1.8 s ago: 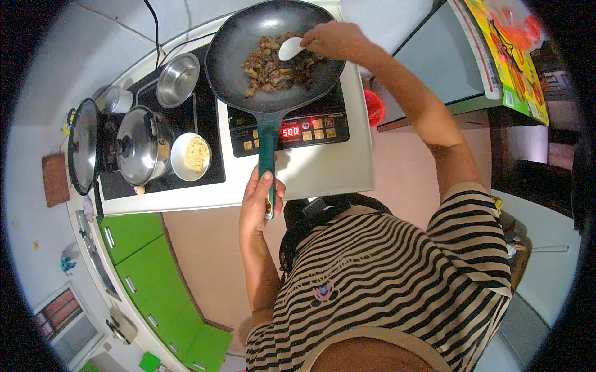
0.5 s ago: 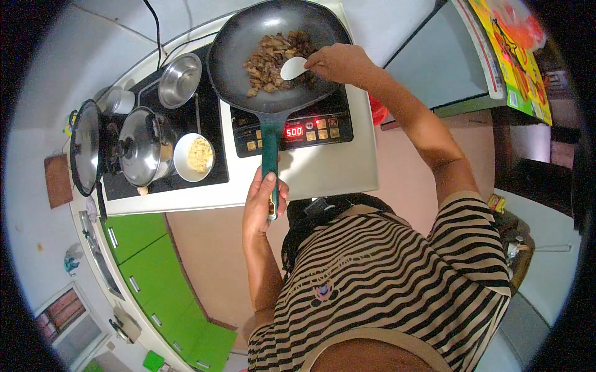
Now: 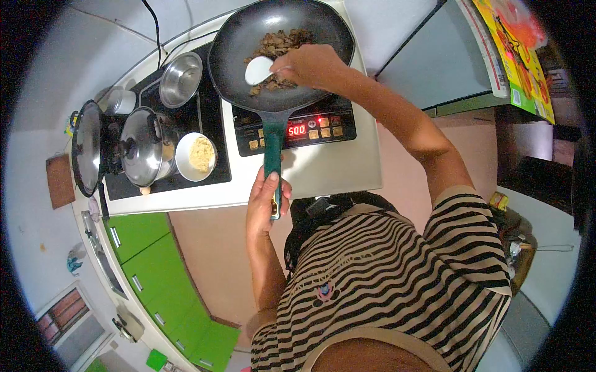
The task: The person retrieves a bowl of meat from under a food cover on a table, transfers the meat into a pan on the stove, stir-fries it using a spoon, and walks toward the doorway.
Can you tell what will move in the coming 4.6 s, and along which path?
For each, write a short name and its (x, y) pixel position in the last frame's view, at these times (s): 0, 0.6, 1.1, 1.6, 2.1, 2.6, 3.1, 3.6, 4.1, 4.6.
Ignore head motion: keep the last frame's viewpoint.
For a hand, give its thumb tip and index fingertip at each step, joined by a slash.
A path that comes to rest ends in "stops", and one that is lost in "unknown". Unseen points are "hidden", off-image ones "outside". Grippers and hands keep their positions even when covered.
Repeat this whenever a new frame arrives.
white plastic spoon: (262, 70) (332, 75) (278, 44) (286, 52) (281, 84) (286, 40) (294, 47) (314, 44) (323, 46) (267, 57)
right hand: (281, 73)/(277, 72) (352, 71)/(342, 64) (299, 46)/(292, 41) (307, 55)/(302, 51) (299, 66)/(291, 63) (308, 46)/(302, 43) (316, 48)/(311, 44) (336, 44)/(331, 37) (341, 44)/(337, 37) (289, 55)/(285, 52)

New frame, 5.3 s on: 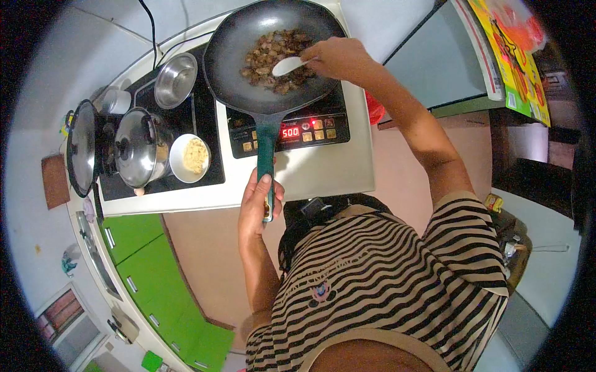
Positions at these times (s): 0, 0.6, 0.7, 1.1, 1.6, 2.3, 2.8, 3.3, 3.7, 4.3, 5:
white plastic spoon: (291, 64) (298, 45) (306, 42) (316, 55) (334, 59) (333, 54) stops
right hand: (311, 65)/(306, 61) (319, 51)/(318, 45) (325, 47)/(323, 41) (337, 58)/(333, 53) (356, 74)/(351, 62) (355, 80)/(351, 63) stops

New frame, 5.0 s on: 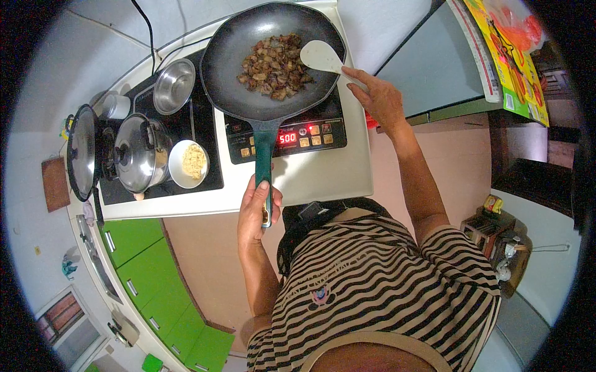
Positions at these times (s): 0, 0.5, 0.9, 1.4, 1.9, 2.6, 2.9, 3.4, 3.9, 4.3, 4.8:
white plastic spoon: (328, 60) (329, 60) (329, 60) (329, 61) (329, 60) (329, 60) (329, 60) (329, 60) (331, 60) (314, 77) (251, 50)
right hand: (351, 86)/(347, 68) (351, 87)/(347, 68) (350, 87)/(347, 69) (351, 87)/(347, 69) (351, 87)/(348, 69) (350, 86)/(348, 69) (350, 87)/(347, 69) (350, 87)/(348, 69) (354, 74)/(351, 60) (331, 70)/(334, 66) (263, 51)/(260, 47)

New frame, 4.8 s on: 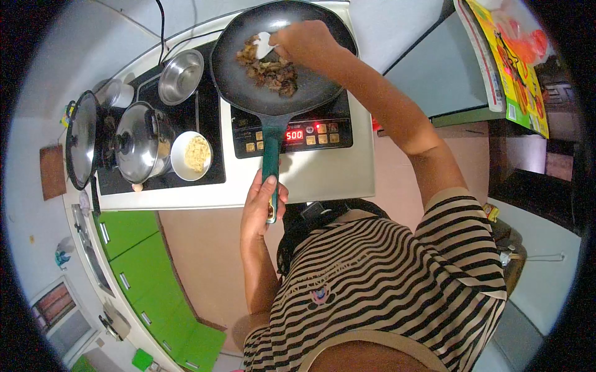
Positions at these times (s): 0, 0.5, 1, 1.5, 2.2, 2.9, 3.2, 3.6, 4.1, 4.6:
white plastic spoon: (264, 44) (295, 46) (283, 35) (310, 78) (257, 39) (279, 51) (265, 27) (269, 60) (282, 49) (306, 52)
right hand: (277, 46)/(274, 42) (313, 45)/(310, 39) (295, 41)/(292, 36) (322, 70)/(321, 69) (272, 41)/(270, 40) (293, 45)/(291, 43) (277, 27)/(278, 27) (281, 61)/(277, 61) (297, 45)/(296, 42) (325, 51)/(326, 49)

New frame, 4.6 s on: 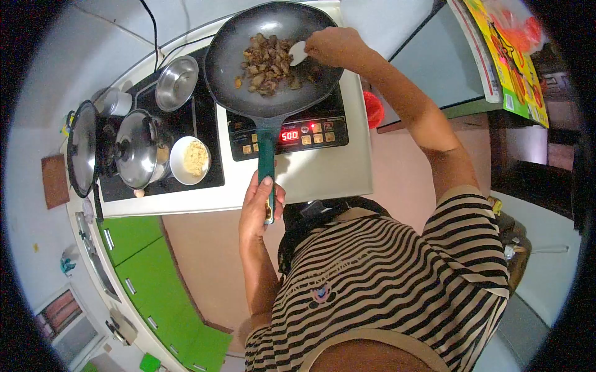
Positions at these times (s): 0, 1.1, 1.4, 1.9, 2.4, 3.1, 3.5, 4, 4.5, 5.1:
white plastic spoon: (298, 52) (274, 59) (294, 55) (304, 61) (306, 79) (304, 78) (304, 78) hidden hidden hidden
left hand: (268, 175)/(275, 163) (270, 174)/(277, 163) (269, 175)/(276, 163) (268, 174)/(276, 164) (249, 192)/(264, 175) (288, 257)/(285, 252) (322, 231)/(318, 230) (411, 218)/(404, 216) (443, 195)/(436, 193) (485, 167)/(479, 166)
right hand: (316, 51)/(316, 48) (294, 60)/(296, 58) (311, 58)/(310, 54) (324, 71)/(316, 60) (342, 102)/(339, 74) (381, 259)/(385, 262) (411, 263)/(408, 262) (416, 288)/(413, 291) (447, 258)/(446, 257) (446, 253)/(445, 255)

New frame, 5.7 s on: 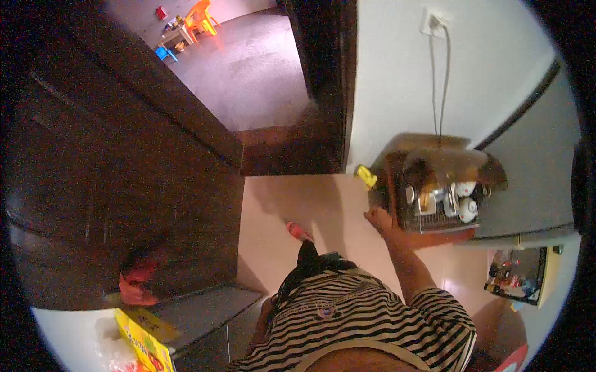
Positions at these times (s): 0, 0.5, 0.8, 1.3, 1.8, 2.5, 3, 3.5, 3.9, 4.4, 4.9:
left hand: (277, 296)/(279, 298) (238, 233)/(241, 238) (228, 179)/(232, 186) (224, 163)/(228, 169) (200, 108)/(203, 114) (219, 81)/(219, 85) (212, 69)/(214, 71) (221, 72)/(221, 77) (217, 71)/(219, 75) (210, 57)/(211, 59) (217, 43)/(216, 45)
right hand: (365, 217)/(372, 217) (349, 223)/(355, 223) (339, 192)/(346, 196) (288, 90)/(292, 94) (291, 97)/(295, 100) (285, 47)/(287, 49) (292, 72)/(292, 75) (278, 70)/(282, 72) (277, 58)/(281, 59) (264, 52)/(268, 55) (268, 36)/(271, 38)

